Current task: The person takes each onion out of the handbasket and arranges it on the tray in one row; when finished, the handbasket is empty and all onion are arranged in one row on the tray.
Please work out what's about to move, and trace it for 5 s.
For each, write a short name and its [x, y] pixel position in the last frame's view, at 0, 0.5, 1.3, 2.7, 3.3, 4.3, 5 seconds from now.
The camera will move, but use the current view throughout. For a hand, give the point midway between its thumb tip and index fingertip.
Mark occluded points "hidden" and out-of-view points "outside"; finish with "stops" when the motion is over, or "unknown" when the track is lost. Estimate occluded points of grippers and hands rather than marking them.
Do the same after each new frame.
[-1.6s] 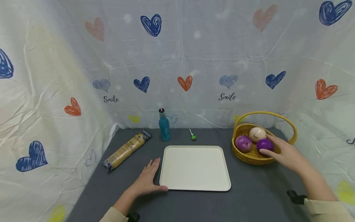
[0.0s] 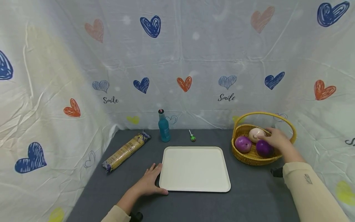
dark purple onion: [264, 147] [264, 147] [263, 146] [255, 142] [241, 144] [222, 148] [209, 149]
right hand: [261, 131] [259, 134] [256, 140] [250, 135] [235, 139] [215, 142] [202, 145]

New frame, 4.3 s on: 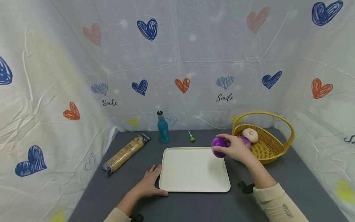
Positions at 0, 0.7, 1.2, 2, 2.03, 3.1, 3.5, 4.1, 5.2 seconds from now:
dark purple onion: [220, 147] [207, 149] [197, 150] [185, 154] [184, 154] [172, 161] stops
right hand: [214, 143] [201, 146] [191, 146] [179, 151] [178, 151] [165, 158] [164, 160] [166, 158] [187, 145]

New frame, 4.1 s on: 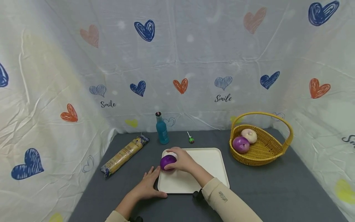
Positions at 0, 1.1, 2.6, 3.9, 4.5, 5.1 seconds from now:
right hand: [165, 159] [185, 146] [228, 133] [247, 125] [250, 132] [250, 130]

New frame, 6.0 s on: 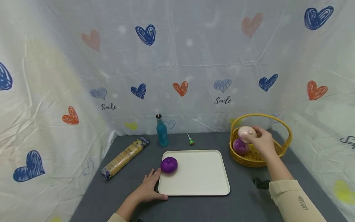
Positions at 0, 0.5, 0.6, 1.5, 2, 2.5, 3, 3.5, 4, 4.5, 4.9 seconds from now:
white onion: [247, 134] [237, 142] [232, 144] [205, 151] [194, 157] [190, 162] [186, 163] [189, 165] stops
right hand: [247, 130] [237, 138] [232, 140] [204, 148] [192, 155] [188, 160] [185, 162] [188, 156] [212, 140] [234, 135] [238, 139]

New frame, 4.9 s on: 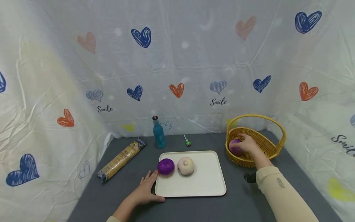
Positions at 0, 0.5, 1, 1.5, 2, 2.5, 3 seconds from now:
light purple onion: [236, 147] [237, 146] [239, 140] [232, 142] [223, 146] [213, 154] [205, 162]
right hand: [234, 140] [235, 142] [237, 135] [229, 138] [219, 143] [209, 152] [201, 160]

